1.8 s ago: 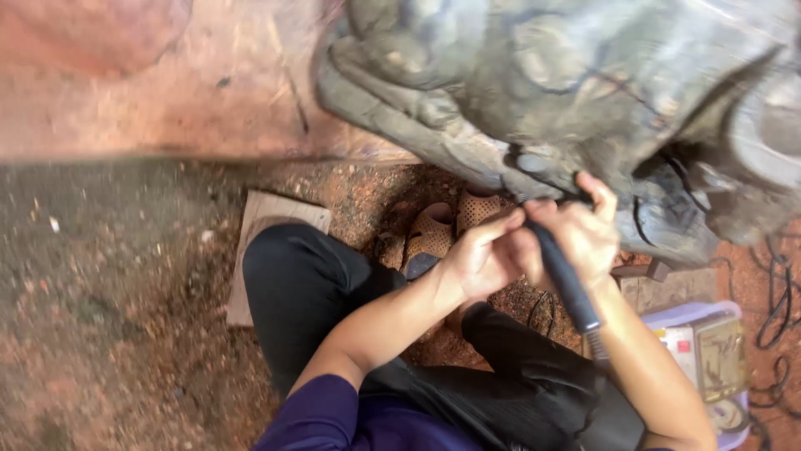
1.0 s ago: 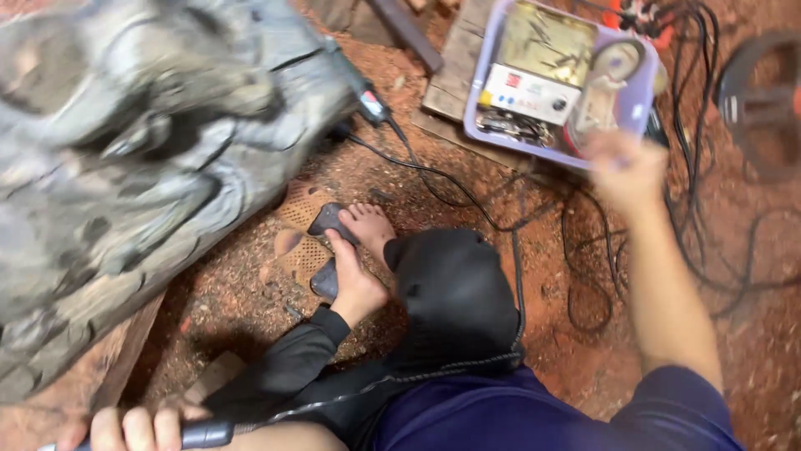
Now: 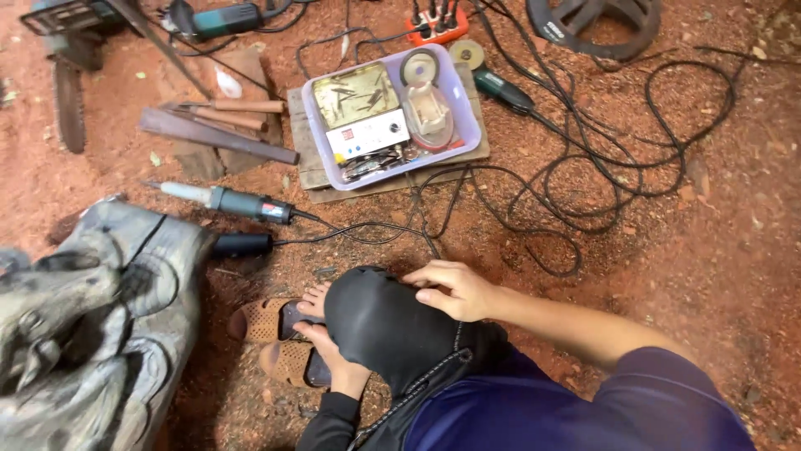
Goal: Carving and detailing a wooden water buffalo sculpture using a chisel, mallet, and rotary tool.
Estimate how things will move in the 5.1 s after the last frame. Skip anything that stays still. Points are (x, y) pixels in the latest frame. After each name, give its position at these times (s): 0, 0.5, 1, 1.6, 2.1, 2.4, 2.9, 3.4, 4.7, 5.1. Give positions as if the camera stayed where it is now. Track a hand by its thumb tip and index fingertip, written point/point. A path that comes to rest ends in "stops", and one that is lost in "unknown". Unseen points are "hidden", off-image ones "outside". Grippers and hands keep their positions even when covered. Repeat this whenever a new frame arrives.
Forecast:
left hand: (337, 324)/(310, 306) outside outside outside outside outside outside outside outside outside
right hand: (423, 294)/(408, 277) (324, 341)/(306, 343) outside outside outside outside outside outside outside outside

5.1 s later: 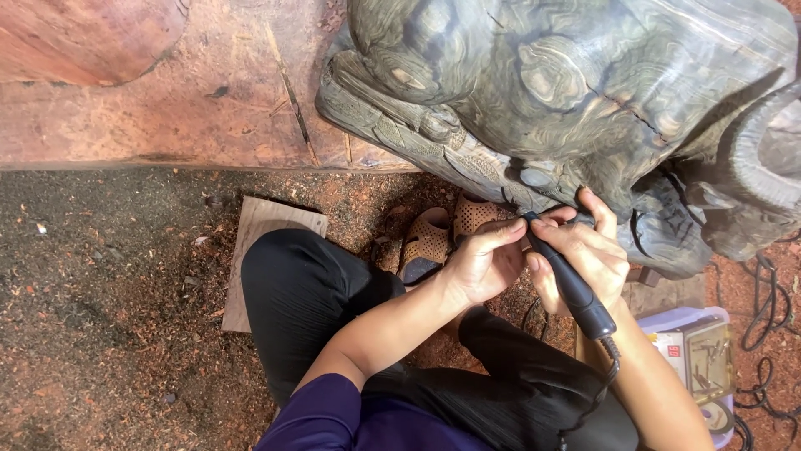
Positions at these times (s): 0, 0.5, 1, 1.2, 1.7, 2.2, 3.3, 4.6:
left hand: (528, 222)/(537, 217) (533, 220)/(540, 217) (534, 221)/(543, 216) (539, 216)/(549, 210) (539, 220)/(549, 215) (543, 216)/(555, 211) (532, 224)/(543, 215) (544, 219)/(554, 211)

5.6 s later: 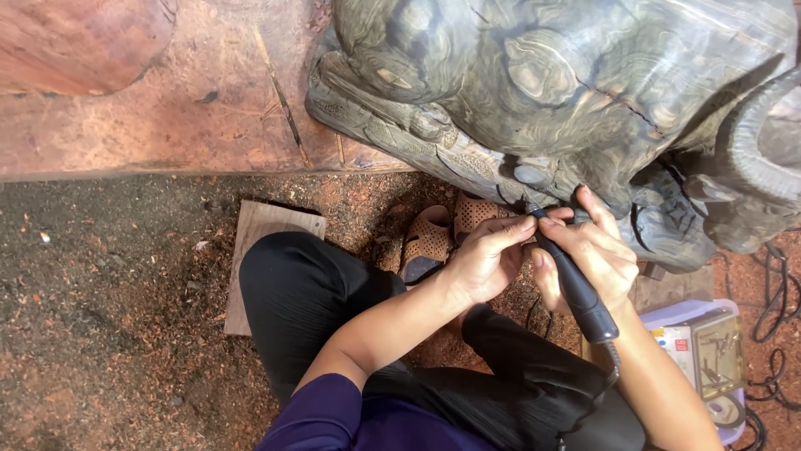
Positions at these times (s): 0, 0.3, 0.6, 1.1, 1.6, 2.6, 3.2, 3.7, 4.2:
black corded rotary tool handpiece: (573, 281) (572, 281) (571, 281) (581, 279) (592, 280) (585, 280) (583, 281) (576, 278) (581, 284)
left hand: (539, 219)/(551, 212) (538, 220)/(549, 212) (534, 223)/(545, 217) (552, 208)/(570, 210) (564, 207)/(580, 219) (546, 216)/(563, 214) (543, 218)/(562, 215) (534, 221)/(549, 217) (541, 221)/(556, 213)
right hand: (536, 252)/(540, 225) (536, 253)/(539, 225) (535, 254)/(537, 225) (542, 246)/(543, 221) (556, 247)/(557, 221) (547, 249)/(549, 223) (543, 250)/(544, 223) (543, 248)/(547, 222) (538, 250)/(546, 231)

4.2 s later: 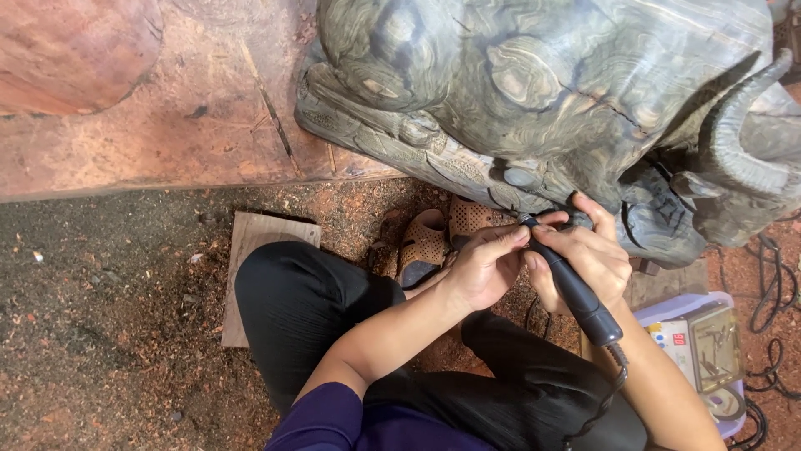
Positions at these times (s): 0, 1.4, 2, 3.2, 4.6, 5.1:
black corded rotary tool handpiece: (573, 287) (571, 284) (571, 282) (554, 252) (639, 343) (631, 347)
left hand: (531, 226)/(545, 217) (534, 224)/(548, 217) (534, 219)/(547, 219) (551, 197)/(633, 186) (684, 322)/(688, 324) (678, 331)/(676, 331)
right hand: (528, 255)/(536, 235) (528, 252)/(534, 233) (529, 250)/(534, 228) outside (653, 351)/(654, 352) (654, 358)/(660, 355)

